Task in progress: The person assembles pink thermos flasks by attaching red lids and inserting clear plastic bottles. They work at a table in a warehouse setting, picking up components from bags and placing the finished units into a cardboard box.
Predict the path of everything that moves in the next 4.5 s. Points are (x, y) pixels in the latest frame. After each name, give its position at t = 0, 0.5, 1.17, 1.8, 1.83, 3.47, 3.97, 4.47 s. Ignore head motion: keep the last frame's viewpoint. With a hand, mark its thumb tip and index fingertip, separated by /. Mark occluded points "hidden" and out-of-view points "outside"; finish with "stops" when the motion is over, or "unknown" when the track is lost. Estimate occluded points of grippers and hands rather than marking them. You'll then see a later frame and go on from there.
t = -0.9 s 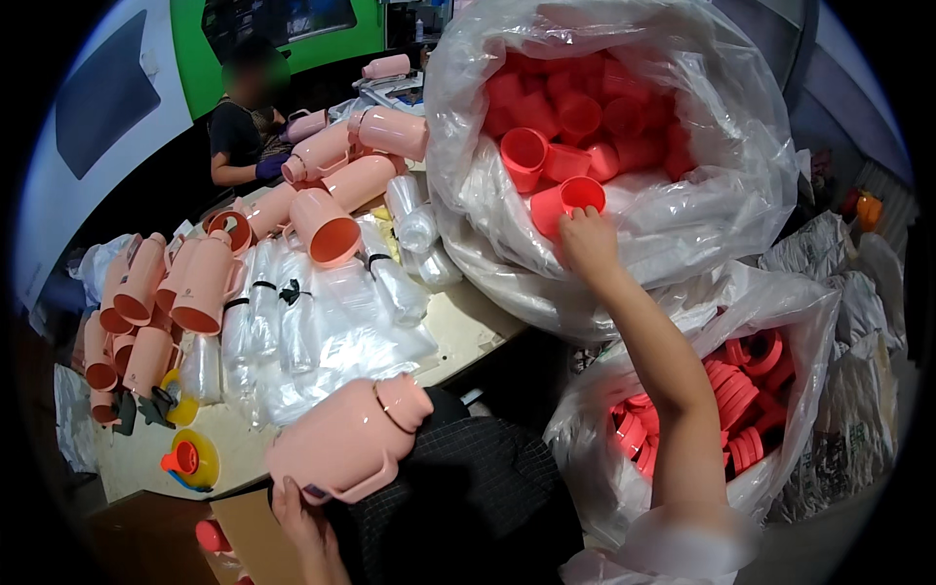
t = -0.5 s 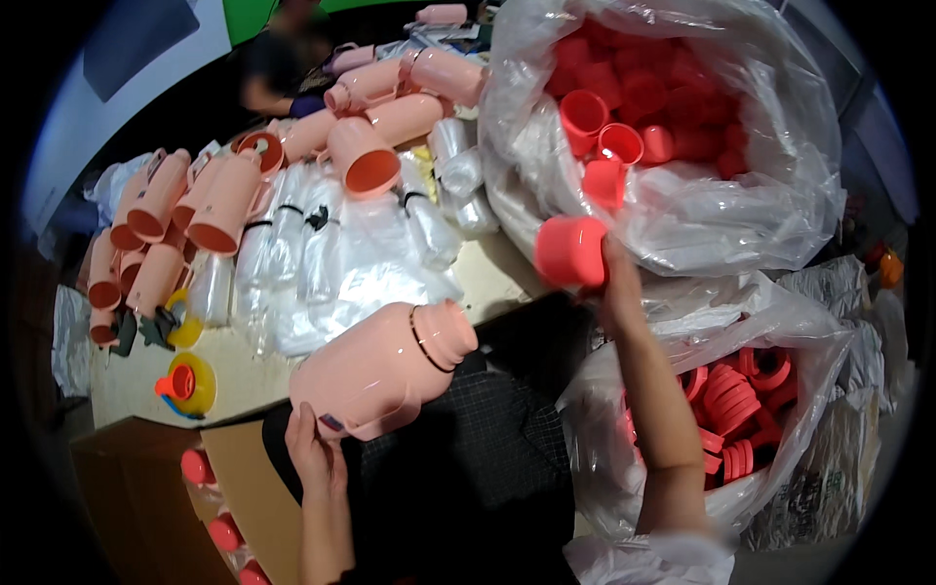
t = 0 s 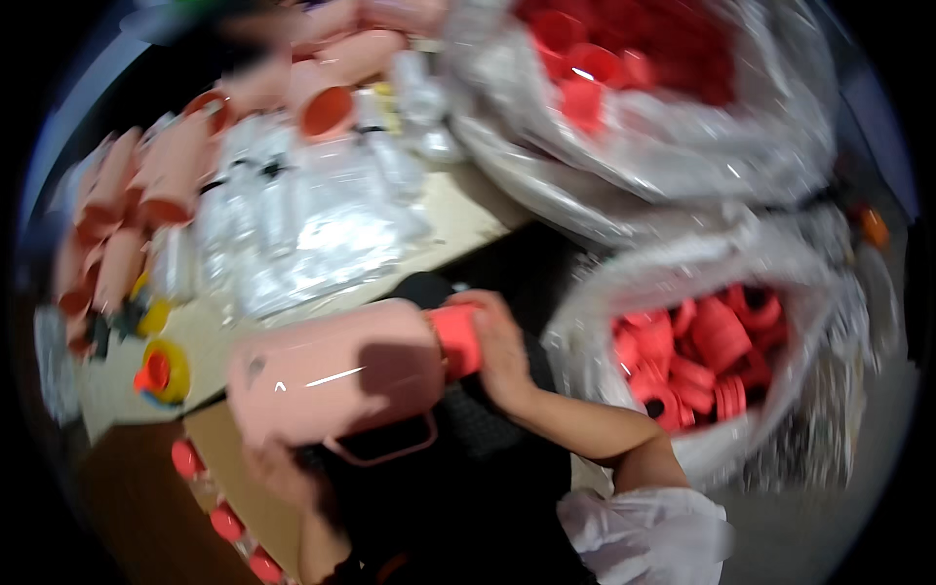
pink thermos flask body: (342, 376) (400, 404) (389, 405) (404, 438) (406, 439) (416, 431) (399, 421) (396, 403)
red ring base: hidden hidden (687, 337) (433, 385) (434, 385) (447, 377) (441, 367) (437, 365)
left hand: (270, 432)/(281, 420) (387, 426)/(363, 364) (338, 423)/(339, 401) (373, 450)/(372, 431) (375, 451)/(373, 432) (388, 462)/(369, 438) (395, 455)/(376, 429) (344, 249)/(347, 254)
right hand: (467, 329)/(452, 307) (610, 338)/(634, 335) (694, 337)/(704, 335) (455, 440)/(432, 388) (455, 442)/(432, 389) (501, 291)/(427, 267) (459, 341)/(429, 289) (421, 328)/(402, 315)

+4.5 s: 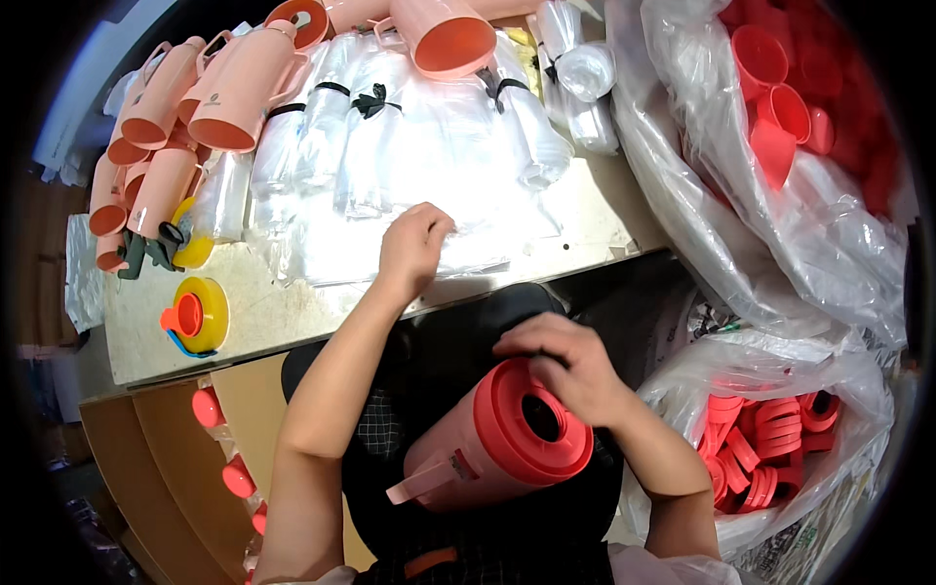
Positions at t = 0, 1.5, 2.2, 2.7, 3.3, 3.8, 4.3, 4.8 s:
pink thermos flask body: (472, 446) (206, 494) (258, 560) stops
red cup lid: hidden (273, 538) (251, 555) stops
red ring base: (534, 418) (148, 457) hidden hidden hidden hidden hidden hidden
clear plastic bag: (417, 212) (198, 496) (261, 563) stops
pink thermos flask body: (442, 29) (442, 29) (442, 29) (422, 238) (415, 343) (415, 349) (391, 414) (460, 405)
red cup lid: (772, 151) (772, 151) (772, 151) (772, 151) (718, 216) (558, 389) hidden hidden
left hand: (444, 223)/(445, 229) (247, 546)/(249, 537) (276, 556)/(277, 557) (315, 414)/(282, 388) (346, 401)/(341, 373) (311, 443)/(321, 422) (340, 454)/(330, 454) (408, 465)/(412, 427)
right hand: (528, 370)/(508, 344) (337, 569)/(283, 536) (415, 91)/(441, 91) (486, 183)/(472, 195) (726, 222)/(744, 196) (580, 382)/(551, 353) (589, 450)/(590, 426) (736, 345)/(743, 335)

